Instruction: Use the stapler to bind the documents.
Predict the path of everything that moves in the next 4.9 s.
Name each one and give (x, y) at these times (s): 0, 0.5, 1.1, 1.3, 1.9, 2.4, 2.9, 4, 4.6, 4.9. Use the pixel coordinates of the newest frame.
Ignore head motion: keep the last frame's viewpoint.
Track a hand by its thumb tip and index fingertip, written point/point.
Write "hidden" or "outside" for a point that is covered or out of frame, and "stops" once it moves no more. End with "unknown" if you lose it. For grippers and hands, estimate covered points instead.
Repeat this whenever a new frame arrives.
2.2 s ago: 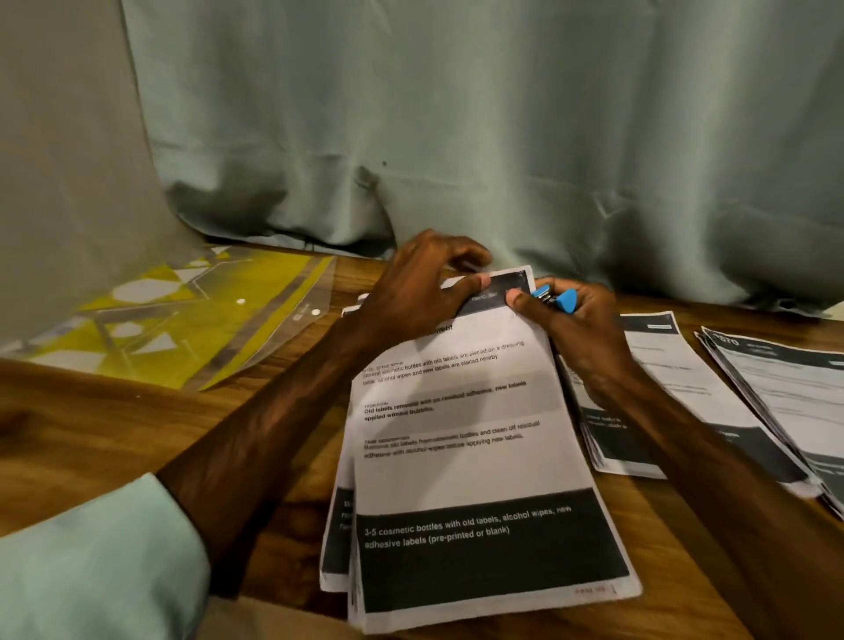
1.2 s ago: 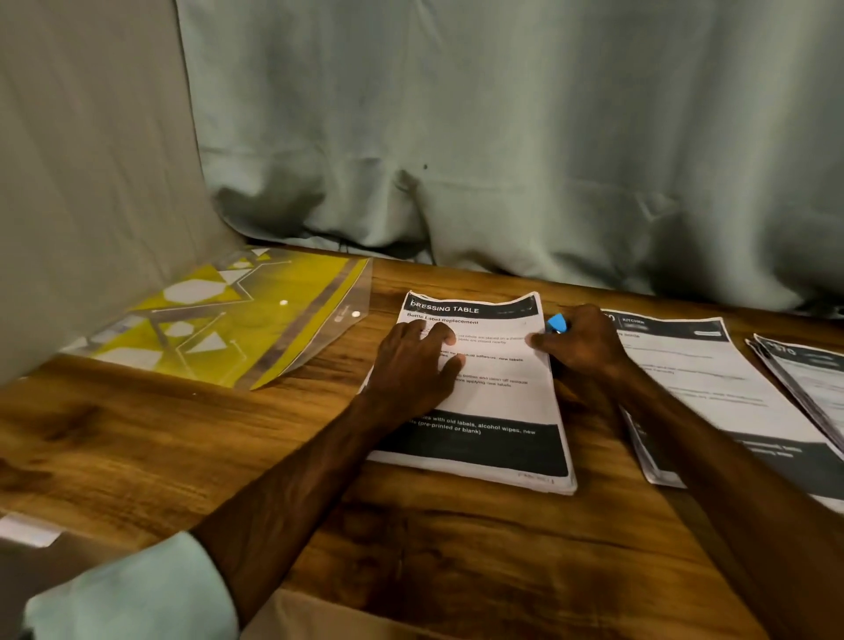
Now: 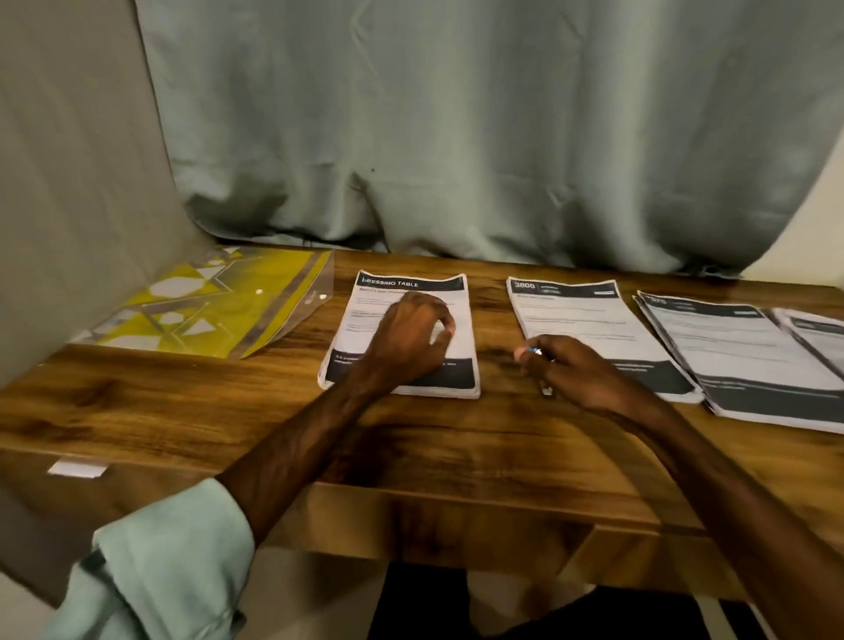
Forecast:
blue and silver stapler: (542, 372) (627, 426) (688, 434) stops
paper stack headed 3800 Kitchen: (591, 334) (591, 334) (591, 334) (604, 337) (594, 340) (598, 339) (583, 333) (611, 211) (601, 250) (603, 252)
left hand: (449, 332)/(449, 327) (527, 382)/(522, 370) (573, 367)/(546, 334) (570, 372)/(541, 340) (565, 365)/(536, 334) (567, 356)/(545, 322) (564, 360)/(542, 326) (571, 188)/(572, 188) (561, 238)/(554, 239) (560, 244)/(558, 246)
right hand: (512, 347)/(517, 360) (617, 443)/(617, 419) (651, 356)/(659, 344) (630, 346)/(648, 325) (603, 330)/(624, 309) (603, 331)/(627, 308) (611, 320)/(625, 300) (679, 207)/(669, 206) (657, 270)/(663, 255) (653, 278)/(660, 263)

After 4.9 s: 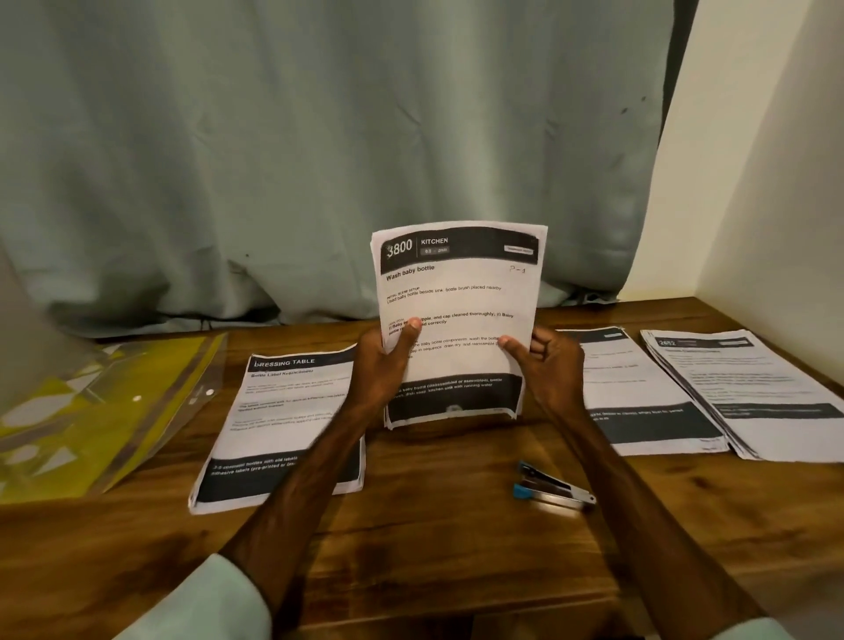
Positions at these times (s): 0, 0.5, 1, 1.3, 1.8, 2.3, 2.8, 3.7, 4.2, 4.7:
paper stack headed 3800 Kitchen: (456, 323) (452, 329) (452, 326) (449, 325) (446, 325) (445, 327) (449, 328) (454, 326) (453, 328) (460, 299)
left hand: (414, 323)/(416, 323) (409, 324)/(407, 326) (408, 323)/(406, 323) (389, 268)/(385, 260) (402, 228)/(403, 205) (445, 219)/(450, 215) (436, 247)/(450, 225) (421, 254)/(413, 241) (412, 329)/(414, 322) (414, 307)/(419, 310)
right hand: (505, 341)/(511, 324) (530, 221)/(526, 215) (519, 240)/(520, 227) (521, 237)/(523, 223) (516, 234)/(517, 223) (515, 235)/(514, 223) (515, 235)/(515, 224) (500, 290)/(500, 280) (499, 297)/(501, 287) (497, 309)/(503, 303)

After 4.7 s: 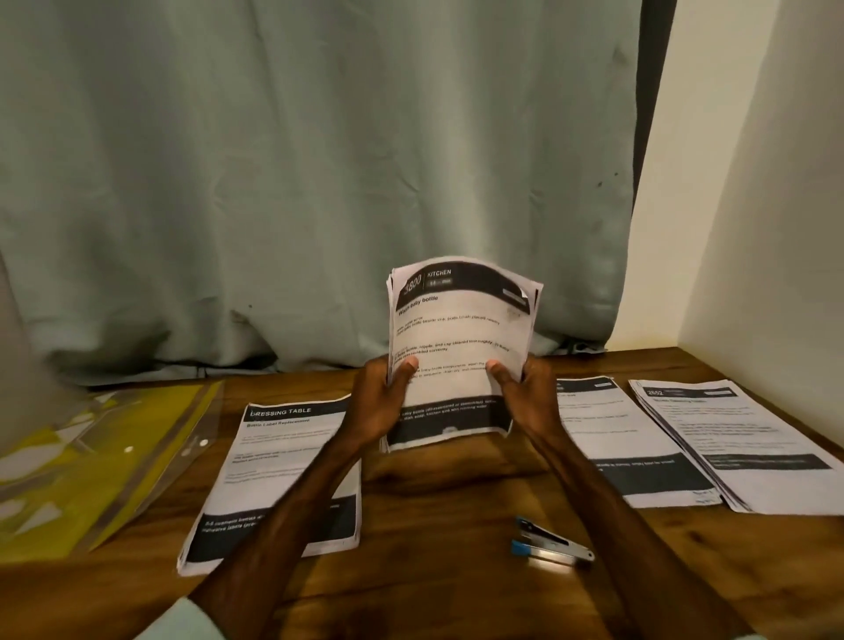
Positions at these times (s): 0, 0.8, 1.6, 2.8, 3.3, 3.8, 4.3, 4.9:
paper stack headed 3800 Kitchen: (456, 352) (452, 368) (450, 371) (445, 385) (424, 362) (412, 351) (459, 380) (461, 394)
left hand: (413, 360)/(417, 363) (408, 392)/(412, 396) (403, 398)/(405, 400) (370, 292)/(372, 295) (396, 314)/(396, 314) (353, 326)/(355, 327) (399, 385)/(395, 384) (402, 407)/(392, 400)
right hand: (492, 363)/(497, 356) (484, 392)/(493, 386) (482, 404)/(491, 392) (481, 369)/(484, 354) (451, 330)/(450, 326) (491, 383)/(486, 368) (525, 392)/(535, 389) (523, 417)/(534, 405)

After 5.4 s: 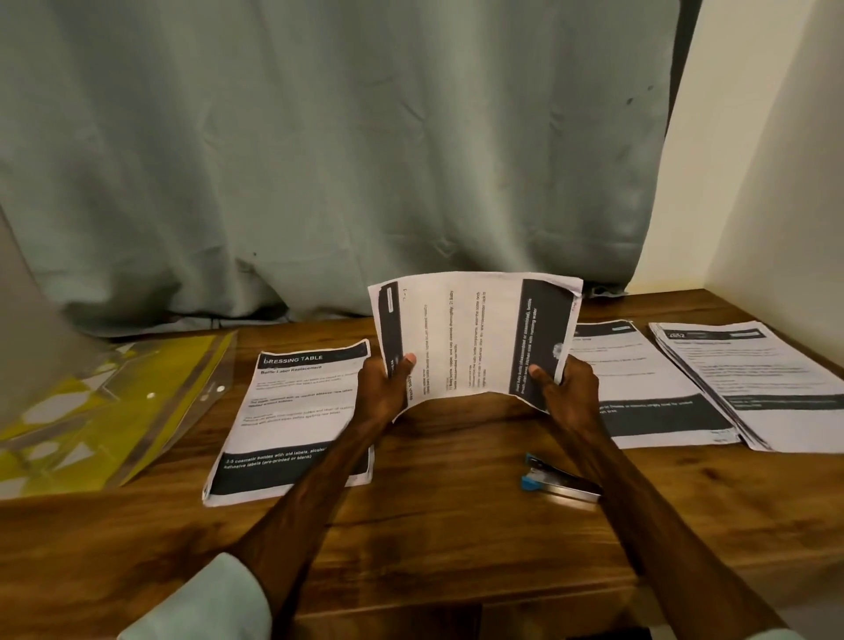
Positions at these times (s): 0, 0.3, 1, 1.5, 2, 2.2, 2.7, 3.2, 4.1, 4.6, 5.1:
paper stack headed 3800 Kitchen: (472, 338) (468, 338) (464, 337) (462, 344) (463, 343) (466, 340) (470, 324) (471, 336) (471, 337) (467, 316) (463, 307)
left hand: (409, 357)/(403, 347) (404, 356)/(397, 351) (396, 353)/(390, 345) (392, 347)/(391, 340) (393, 347)/(391, 341) (394, 346)/(393, 340) (406, 342)/(402, 337) (418, 363)/(411, 358) (412, 352)/(410, 355) (372, 323)/(371, 325) (404, 314)/(404, 311)
right hand: (533, 366)/(546, 351) (550, 317)/(551, 311) (557, 277)/(556, 271) (564, 282)/(563, 279) (550, 299)/(552, 288) (536, 329)/(540, 319) (538, 330)/(553, 319) (529, 359)/(542, 347) (524, 361)/(534, 349) (517, 357)/(523, 340) (504, 356)/(511, 342)

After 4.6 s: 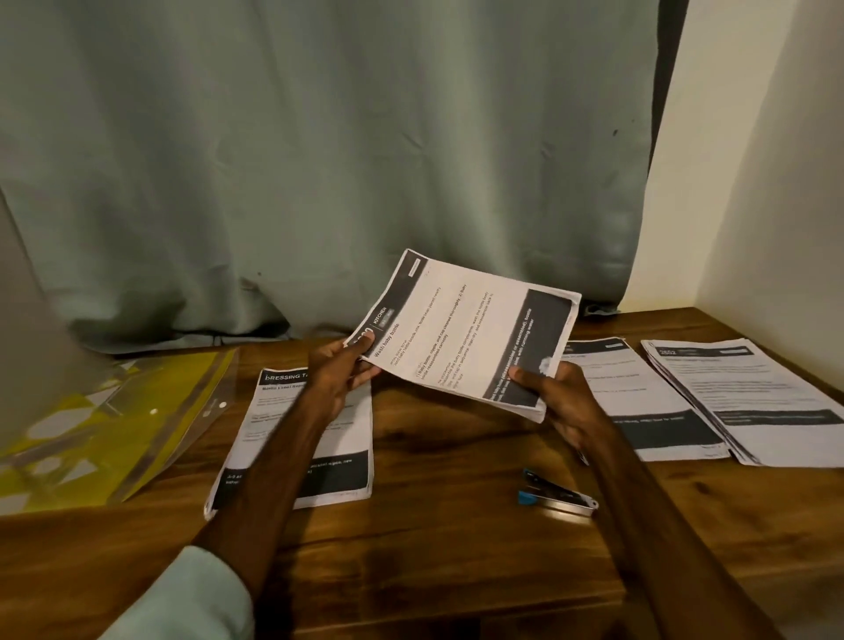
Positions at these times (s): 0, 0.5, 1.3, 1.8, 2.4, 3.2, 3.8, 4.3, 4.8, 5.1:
paper stack headed 3800 Kitchen: (464, 333) (460, 324) (462, 313) (474, 322) (466, 330) (452, 336) (446, 340) (426, 371) (450, 443) (456, 464)
left hand: (373, 339)/(371, 341) (403, 330)/(403, 328) (408, 311)/(409, 305) (415, 321)/(416, 317) (407, 327)/(409, 325) (388, 319)/(395, 316) (381, 316)/(391, 312) (367, 336)/(376, 333) (390, 417)/(393, 417) (390, 406)/(367, 402)
right hand: (512, 372)/(518, 356) (499, 371)/(506, 358) (508, 345)/(510, 328) (516, 358)/(520, 343) (510, 371)/(513, 354) (533, 238)/(532, 235) (543, 230)/(540, 230) (514, 269)/(517, 272) (500, 349)/(505, 351) (501, 374)/(506, 372)

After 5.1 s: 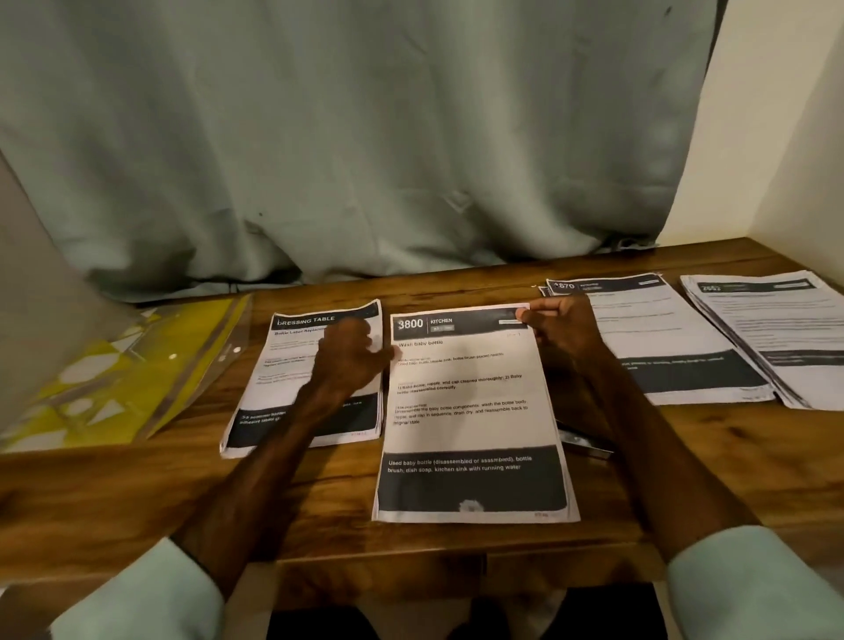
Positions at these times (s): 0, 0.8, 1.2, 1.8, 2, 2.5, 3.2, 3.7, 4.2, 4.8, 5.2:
paper stack headed 3800 Kitchen: (468, 406) (470, 423) (473, 428) (476, 422) stops
left hand: (398, 349)/(375, 345) (492, 317)/(493, 320) (492, 320)/(492, 322) (490, 319)/(488, 315) (490, 321)/(490, 321) (488, 315)/(489, 314) (493, 320)/(492, 317) stops
right hand: (517, 314)/(524, 312) (509, 319)/(507, 317) (508, 316)/(507, 315) (509, 317)/(508, 321) (508, 319)/(506, 322) (512, 316)/(507, 319) (506, 331)/(507, 325) (516, 311)/(512, 312) stops

